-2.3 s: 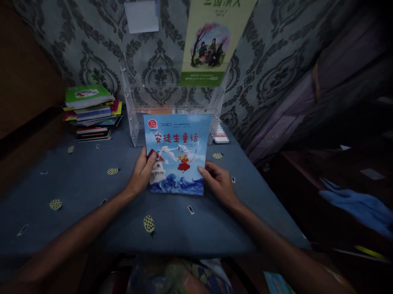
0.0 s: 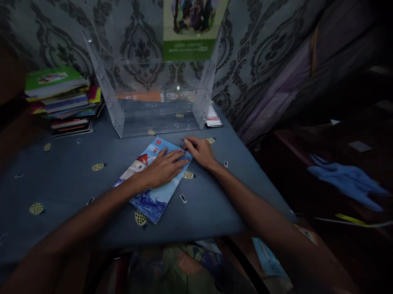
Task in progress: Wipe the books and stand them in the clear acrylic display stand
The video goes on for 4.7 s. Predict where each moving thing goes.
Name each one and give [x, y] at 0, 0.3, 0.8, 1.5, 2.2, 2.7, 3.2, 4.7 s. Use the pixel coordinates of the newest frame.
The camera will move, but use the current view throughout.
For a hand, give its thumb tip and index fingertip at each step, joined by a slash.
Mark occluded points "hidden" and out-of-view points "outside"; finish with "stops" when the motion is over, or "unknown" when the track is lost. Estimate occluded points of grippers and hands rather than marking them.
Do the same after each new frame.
blue Andersen fairy tales book: [155, 176] [155, 176] [166, 166] stops
left hand: [181, 168]/[189, 163] [182, 167]/[189, 160] [185, 148]/[182, 140] [187, 174]/[187, 170] [186, 198]/[189, 189] [187, 197]/[187, 189] [188, 195]/[188, 189] [164, 156]/[163, 145]
right hand: [184, 140]/[179, 142] [185, 137]/[181, 141] [187, 136]/[181, 137] [185, 139]/[180, 139] [187, 164]/[181, 157] [195, 194]/[187, 180] [198, 193]/[188, 182] [179, 146]/[175, 137]

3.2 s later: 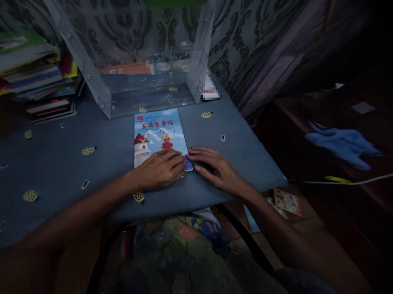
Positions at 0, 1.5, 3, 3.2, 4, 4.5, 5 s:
blue Andersen fairy tales book: [161, 141] [163, 145] [165, 144] [171, 138] [172, 115] [172, 112] [181, 104]
left hand: [184, 171]/[185, 165] [157, 134]/[156, 124] unknown
right hand: [195, 167]/[184, 158] [173, 123]/[169, 114] [174, 124]/[176, 111] [188, 105]/[169, 117] [188, 108]/[184, 83] [194, 99]/[185, 90] [212, 87]/[200, 91]

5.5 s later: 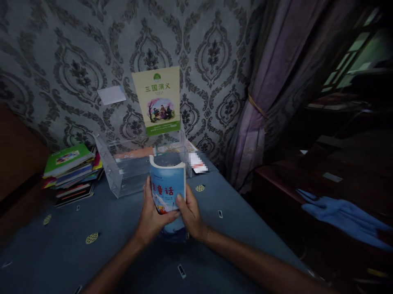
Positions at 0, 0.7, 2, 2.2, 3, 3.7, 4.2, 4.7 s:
blue Andersen fairy tales book: [170, 201] [165, 206] [161, 99] [152, 73] [156, 90] [158, 98] [161, 104] [159, 105]
left hand: [179, 209]/[155, 177] [167, 202]/[159, 183] unknown
right hand: [177, 193]/[169, 185] [175, 179]/[170, 192] [177, 104]/[177, 95] [167, 80]/[169, 70] [169, 92]/[170, 85] [170, 100]/[170, 93] [176, 104]/[177, 97] [177, 104]/[172, 102]

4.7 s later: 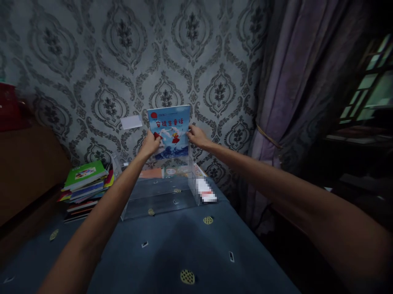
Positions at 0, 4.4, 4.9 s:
left hand: [159, 138]/[156, 132] [146, 140]/[144, 142] [124, 190]/[125, 186]
right hand: [186, 133]/[182, 131] [193, 135]/[190, 140] [194, 201]/[191, 200]

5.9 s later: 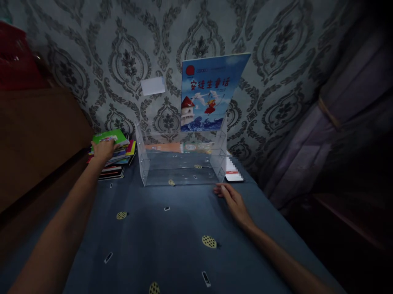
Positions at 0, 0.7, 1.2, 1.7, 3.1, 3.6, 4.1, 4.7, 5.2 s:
bright green book with cartoon picture: [109, 140] [108, 141] [106, 145] [105, 149] [113, 210] [111, 211] [111, 211] [111, 211] [112, 224]
blue book with pale yellow back panel: hidden hidden hidden hidden [105, 150] [105, 160] [108, 150] [112, 141] [112, 141]
left hand: [118, 143]/[114, 145] [115, 150]/[112, 147] [111, 157]/[111, 151] [110, 159]/[112, 147] [112, 229]/[118, 210] [107, 171]/[104, 177] unknown

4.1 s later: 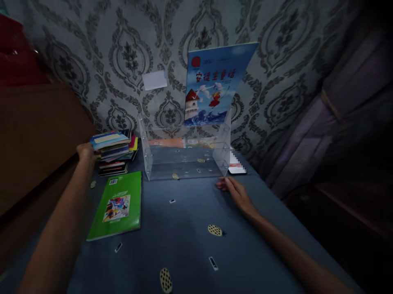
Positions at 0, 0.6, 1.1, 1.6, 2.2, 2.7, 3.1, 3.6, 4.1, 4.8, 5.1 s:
bright green book with cartoon picture: [118, 205] [118, 205] [120, 216] [139, 236] [197, 230] [207, 228] [209, 230] [210, 231] [205, 227] [201, 233] [200, 236]
blue book with pale yellow back panel: [113, 146] [115, 137] stops
right hand: [225, 179]/[218, 181] [224, 179]/[216, 181] [222, 180]/[216, 182] [222, 179]/[216, 182] [221, 182]/[215, 186] [218, 190]/[213, 187] [226, 195]/[218, 188] [222, 201]/[214, 190] [214, 194]/[209, 186] [218, 186]/[213, 184] [221, 187]/[215, 185]

